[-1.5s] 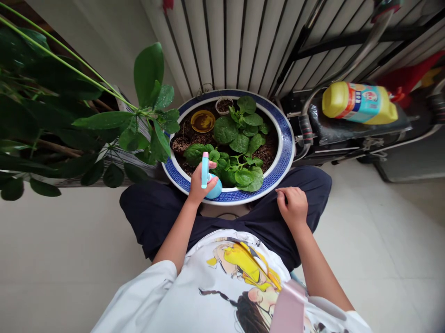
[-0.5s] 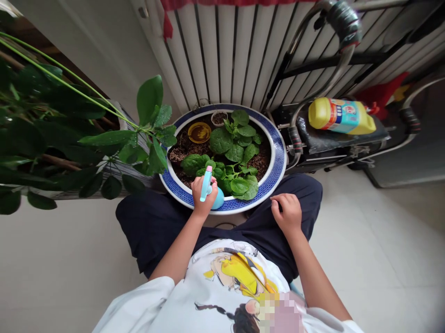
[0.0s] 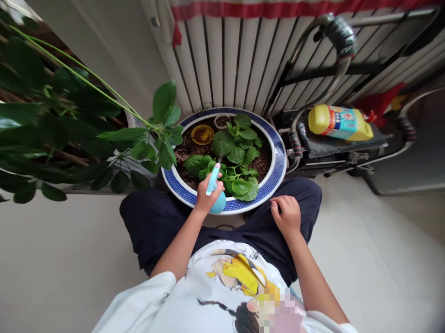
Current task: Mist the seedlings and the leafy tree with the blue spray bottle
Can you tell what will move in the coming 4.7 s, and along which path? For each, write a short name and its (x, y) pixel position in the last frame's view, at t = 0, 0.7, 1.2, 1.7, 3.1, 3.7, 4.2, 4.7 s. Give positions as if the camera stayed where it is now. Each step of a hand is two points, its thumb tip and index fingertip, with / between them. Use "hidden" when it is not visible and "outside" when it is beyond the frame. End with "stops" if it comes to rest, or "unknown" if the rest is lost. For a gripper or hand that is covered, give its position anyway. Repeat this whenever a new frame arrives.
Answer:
blue spray bottle: (216, 195) (234, 196) (233, 199) (230, 208) (256, 192) (259, 175) (303, 118) (329, 104)
left hand: (220, 183)/(221, 176) (242, 211)/(227, 178) (237, 219)/(233, 190) (237, 221)/(231, 197) (223, 214)/(229, 198) (234, 187)/(230, 190) (396, 35)/(286, 127) unknown
right hand: (274, 202)/(272, 203) (222, 210)/(226, 175) (225, 199)/(223, 179) (225, 204)/(222, 200) (271, 172)/(261, 166) (274, 150)/(271, 158) (286, 75)/(274, 90) outside/(309, 30)

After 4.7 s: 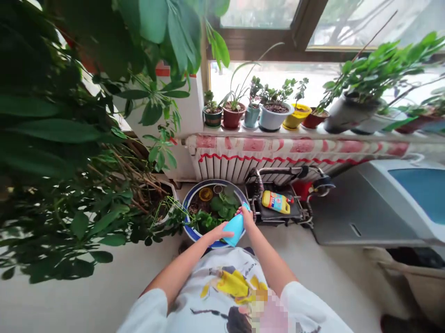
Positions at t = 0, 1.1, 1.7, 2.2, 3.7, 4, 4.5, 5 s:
blue spray bottle: (234, 228) (220, 246) (187, 236) (139, 256) (169, 197) (171, 198) (181, 208) (196, 222)
right hand: (238, 204)/(236, 204) (212, 229)/(215, 221) (190, 252)/(188, 222) (174, 255)/(168, 236) (192, 239)/(190, 246) (191, 240)/(189, 247) (194, 239)/(191, 245) (204, 225)/(200, 226)

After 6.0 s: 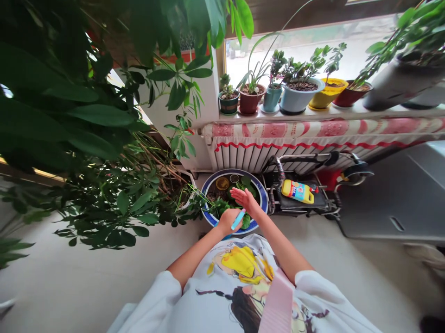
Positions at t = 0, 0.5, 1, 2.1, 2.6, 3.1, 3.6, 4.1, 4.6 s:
blue spray bottle: (236, 223) (238, 225) (234, 225) (223, 230) (224, 225) (238, 216) (241, 218) (252, 212) (264, 229)
left hand: (240, 220)/(241, 219) (241, 224)/(241, 224) (238, 222)/(239, 221) (234, 213)/(231, 211) (235, 208)/(232, 205) (245, 211)/(237, 191) (238, 233)/(238, 216) (220, 220)/(220, 219) (198, 253)/(196, 255)
right hand: (244, 188)/(231, 188) (241, 191)/(228, 191) (243, 191)/(231, 190) (262, 213)/(252, 210) (251, 222)/(245, 219) (237, 220)/(241, 206) (244, 204)/(245, 194) (255, 196)/(254, 191) (256, 208)/(257, 208)

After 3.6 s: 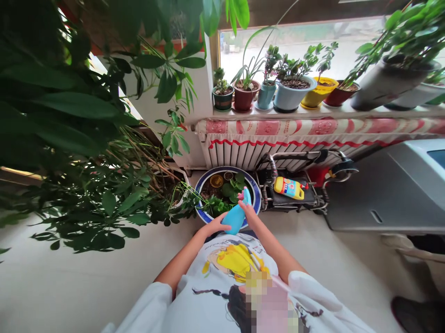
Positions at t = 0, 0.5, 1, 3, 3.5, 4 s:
blue spray bottle: (236, 216) (246, 209) (258, 225) (263, 220) (269, 190) (257, 207)
left hand: (233, 230)/(233, 213) (215, 217)/(214, 217) (192, 251)/(190, 252) unknown
right hand: (239, 201)/(240, 191) (249, 193)/(248, 188) (250, 205)/(251, 205) (254, 198)/(255, 196) (275, 183)/(272, 180) (260, 195)/(259, 190)

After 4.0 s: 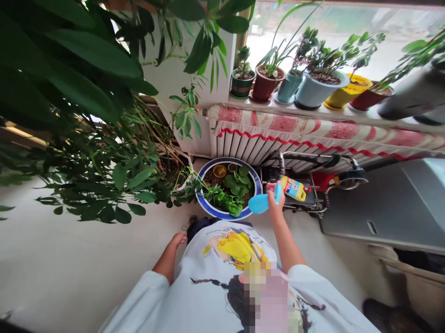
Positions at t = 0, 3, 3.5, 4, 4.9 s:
blue spray bottle: (263, 202) (255, 222) (251, 224) (261, 231) (223, 228)
right hand: (268, 191)/(267, 185) (245, 203)/(245, 202) (238, 210)/(238, 209) (247, 211)/(247, 209) (230, 212)/(230, 197)

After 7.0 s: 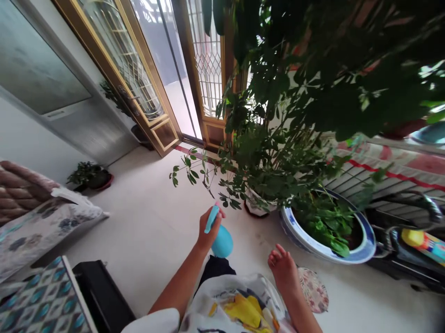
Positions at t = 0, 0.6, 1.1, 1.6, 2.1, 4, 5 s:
blue spray bottle: (220, 237) (247, 168) (233, 136) (249, 150) (246, 178) (180, 191) (228, 195)
left hand: (222, 211)/(223, 216) (248, 144)/(249, 154) (239, 105)/(241, 117) (270, 126)/(268, 138) (255, 162)/(256, 170) (172, 171)/(173, 172) (230, 220)/(229, 192)
right hand: (285, 248)/(276, 245) (257, 205)/(252, 210) (247, 195)/(242, 200) (249, 198)/(245, 202) (247, 202)/(245, 208) (237, 213)/(235, 217) (231, 186)/(245, 168)

